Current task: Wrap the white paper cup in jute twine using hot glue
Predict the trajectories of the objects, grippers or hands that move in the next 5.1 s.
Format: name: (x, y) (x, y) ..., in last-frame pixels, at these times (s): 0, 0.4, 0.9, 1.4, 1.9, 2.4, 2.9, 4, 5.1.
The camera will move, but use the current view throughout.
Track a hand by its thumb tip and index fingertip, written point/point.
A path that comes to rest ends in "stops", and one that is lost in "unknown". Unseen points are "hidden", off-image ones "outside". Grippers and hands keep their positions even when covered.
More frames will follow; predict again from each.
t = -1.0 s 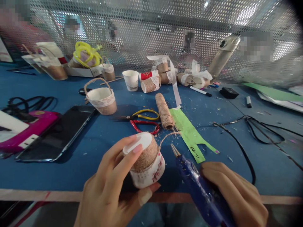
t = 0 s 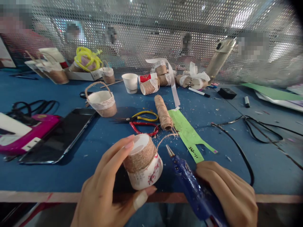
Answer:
right hand: (199, 194)/(195, 184) (200, 193)/(194, 184) (203, 193)/(194, 183) (200, 190)/(195, 184) (201, 187)/(195, 182) (201, 190)/(194, 182) (198, 193)/(194, 181) (205, 194)/(194, 182) (202, 191)/(194, 183)

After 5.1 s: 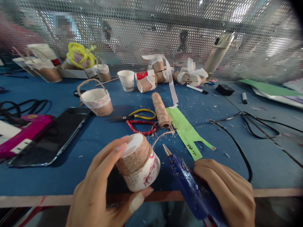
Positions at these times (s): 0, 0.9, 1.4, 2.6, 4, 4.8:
twine-wrapped paper cup: (139, 163) (138, 163) (138, 164) (138, 169) stops
left hand: (139, 181)/(123, 145) (139, 182)/(123, 147) (145, 183)/(126, 148) (137, 190)/(120, 158) (138, 186)/(123, 154) (138, 186)/(121, 154)
right hand: (201, 189)/(193, 181) (197, 195)/(193, 181) (200, 196)/(193, 180) (202, 185)/(195, 178) (201, 200)/(192, 176) (202, 195)/(195, 179)

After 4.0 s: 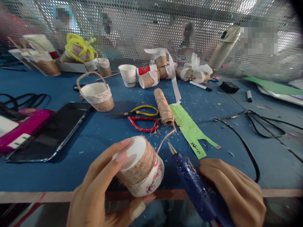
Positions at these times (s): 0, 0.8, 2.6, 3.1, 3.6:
twine-wrapped paper cup: (140, 166) (140, 166) hidden hidden (138, 173)
right hand: (207, 200)/(196, 175) (208, 195)/(198, 177) (204, 175)/(196, 178) (214, 183)/(199, 182) (210, 194)/(200, 183)

